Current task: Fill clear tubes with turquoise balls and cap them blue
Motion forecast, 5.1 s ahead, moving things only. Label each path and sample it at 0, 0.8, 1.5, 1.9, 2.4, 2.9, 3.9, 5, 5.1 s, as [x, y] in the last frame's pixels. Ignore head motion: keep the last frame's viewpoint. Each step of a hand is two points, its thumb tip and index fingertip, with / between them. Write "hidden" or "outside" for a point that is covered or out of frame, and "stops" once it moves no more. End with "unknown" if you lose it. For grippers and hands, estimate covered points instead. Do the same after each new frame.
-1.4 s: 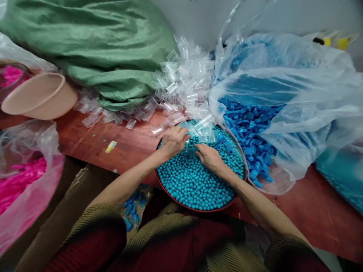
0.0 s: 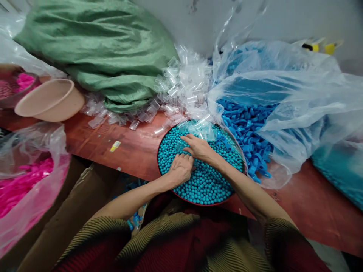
left hand: [194, 167]/[192, 161] [194, 163]/[195, 154] [195, 163]/[197, 154] [195, 164]/[196, 149] [195, 164]/[198, 153] [195, 164]/[201, 153] [195, 162]/[200, 146] [203, 161]/[204, 147] [203, 162]/[205, 149]
right hand: [184, 149]/[180, 139] [199, 153]/[196, 152] [202, 146]/[203, 148] [201, 150]/[199, 149] [210, 143]/[212, 139] [208, 147]/[205, 144] [201, 134]/[196, 131] [201, 139]/[197, 138] [196, 142]/[194, 138]

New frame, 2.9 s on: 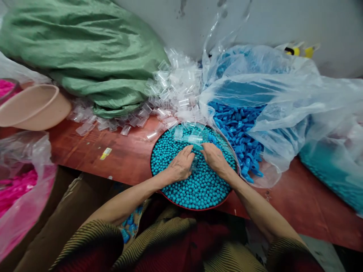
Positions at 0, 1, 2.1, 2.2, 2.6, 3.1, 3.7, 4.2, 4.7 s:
clear plastic tube: [191, 161] [192, 161] hidden hidden [193, 160] [191, 161] [197, 166] [200, 169] [199, 166]
left hand: [189, 168]/[195, 156] [190, 165]/[194, 149] [197, 164]/[198, 149] [198, 165]/[199, 151] [194, 165]/[191, 156] [194, 164]/[192, 161] [198, 171]/[196, 164] [196, 178]/[195, 171] [199, 173]/[198, 165]
right hand: [202, 150]/[199, 146] [194, 137]/[189, 134] [195, 142]/[191, 141] [190, 145]/[188, 141] [215, 150]/[213, 150] [215, 156]/[213, 152] [205, 167]/[198, 158] [205, 169]/[202, 164] [200, 173]/[199, 158]

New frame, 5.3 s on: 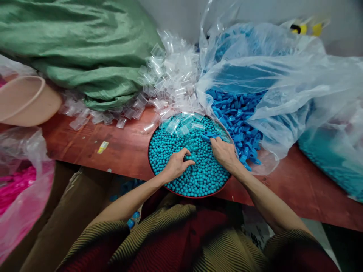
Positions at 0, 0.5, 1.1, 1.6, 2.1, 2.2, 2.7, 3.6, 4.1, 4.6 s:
clear plastic tube: [189, 156] [187, 154] [188, 153] [189, 153] [189, 157] [188, 157] [187, 153] [153, 150] [136, 160] [136, 160]
blue cap: hidden [206, 142] [206, 142] [193, 152] [193, 156] [193, 157] [191, 153] [158, 148] [143, 155] [143, 155]
blue cap: hidden hidden hidden hidden hidden hidden hidden hidden [209, 135] [199, 147]
left hand: [194, 162]/[191, 157] [188, 157]/[189, 154] [191, 157]/[192, 153] [192, 158]/[193, 149] [193, 160]/[195, 153] [192, 160]/[193, 154] [189, 159]/[189, 146] [156, 152]/[156, 144] [185, 151]/[183, 146] [190, 152]/[190, 150]
right hand: [212, 145]/[212, 143] [222, 144]/[214, 139] [209, 145]/[203, 138] [197, 156]/[190, 148] [197, 161]/[190, 161] [197, 161]/[191, 161] [194, 156]/[188, 146] [194, 150]/[193, 141] [207, 137]/[210, 137] [201, 149]/[198, 144]

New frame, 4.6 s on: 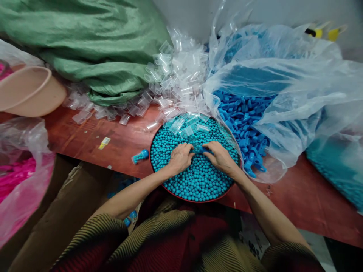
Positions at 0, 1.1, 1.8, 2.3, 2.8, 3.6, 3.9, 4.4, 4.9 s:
clear plastic tube: [192, 150] [192, 153] [192, 152] [192, 157] [169, 150] [137, 142] stops
blue cap: [203, 150] [198, 150] [197, 151] [195, 154] [174, 147] [143, 137] stops
handful of blue caps: hidden hidden hidden hidden hidden [245, 134] [227, 129] [220, 140] [220, 140]
left hand: [193, 154]/[193, 152] [197, 155]/[200, 148] [195, 154]/[195, 147] [197, 155]/[197, 149] [173, 149]/[175, 144] [196, 151]/[195, 144] [197, 151]/[196, 146] [196, 151]/[195, 147] [194, 152]/[195, 149]
right hand: [205, 151]/[202, 147] [198, 153]/[196, 152] [199, 154]/[198, 152] [186, 168]/[193, 148] [179, 168]/[184, 147] [238, 132]/[244, 128] [223, 131]/[224, 124] [239, 132]/[231, 129] [214, 147]/[203, 146]

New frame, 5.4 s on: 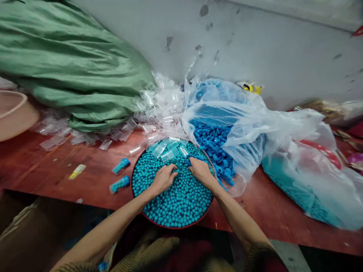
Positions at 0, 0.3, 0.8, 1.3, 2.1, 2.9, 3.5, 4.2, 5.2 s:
clear plastic tube: [175, 171] [175, 169] [175, 168] [175, 168] [174, 172] [172, 175] [147, 173] [116, 170] [116, 170]
blue cap: [189, 161] [181, 167] [180, 166] [179, 166] [178, 171] [174, 173] [151, 170] [124, 167] [124, 167]
blue cap: hidden hidden hidden hidden hidden hidden [197, 162] [192, 169] [182, 162]
left hand: [176, 172]/[177, 169] [176, 171]/[178, 168] [177, 169]/[179, 166] [181, 170]/[181, 160] [179, 175]/[180, 168] [178, 176]/[178, 172] [143, 168]/[143, 163] [180, 170]/[178, 164] [181, 167]/[182, 164]
right hand: [189, 167]/[189, 163] [185, 170]/[181, 163] [183, 170]/[178, 163] [184, 167]/[180, 164] [183, 170]/[181, 159] [166, 188]/[172, 167] [196, 164]/[194, 164] [199, 175]/[191, 173] [187, 166]/[181, 160]

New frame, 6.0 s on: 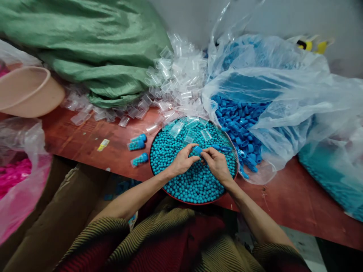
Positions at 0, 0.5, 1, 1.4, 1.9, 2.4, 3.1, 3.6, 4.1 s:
clear plastic tube: [193, 152] [190, 156] [190, 155] [190, 158] [157, 149] [140, 150] stops
blue cap: [198, 151] [195, 156] [193, 153] [192, 155] [162, 147] [148, 148] stops
clear plastic tube: hidden [189, 140] [189, 140] [189, 140] [189, 140] [189, 140] [191, 136] [195, 136] [192, 141]
blue cap: hidden hidden hidden hidden hidden [217, 149] [216, 151] [215, 136] [196, 140]
left hand: [198, 157]/[199, 145] [196, 159]/[196, 152] [195, 159]/[196, 146] [197, 159]/[196, 156] [163, 151]/[163, 144] [193, 150]/[194, 143] [201, 151]/[200, 145] [197, 147]/[197, 145] [196, 147]/[195, 146]
right hand: [201, 152]/[198, 153] [201, 161]/[197, 159] [187, 169]/[191, 146] [185, 171]/[190, 150] [200, 155]/[200, 145] [221, 152]/[222, 153] [220, 154]/[219, 154] [210, 138]/[208, 133] [198, 145]/[195, 139]

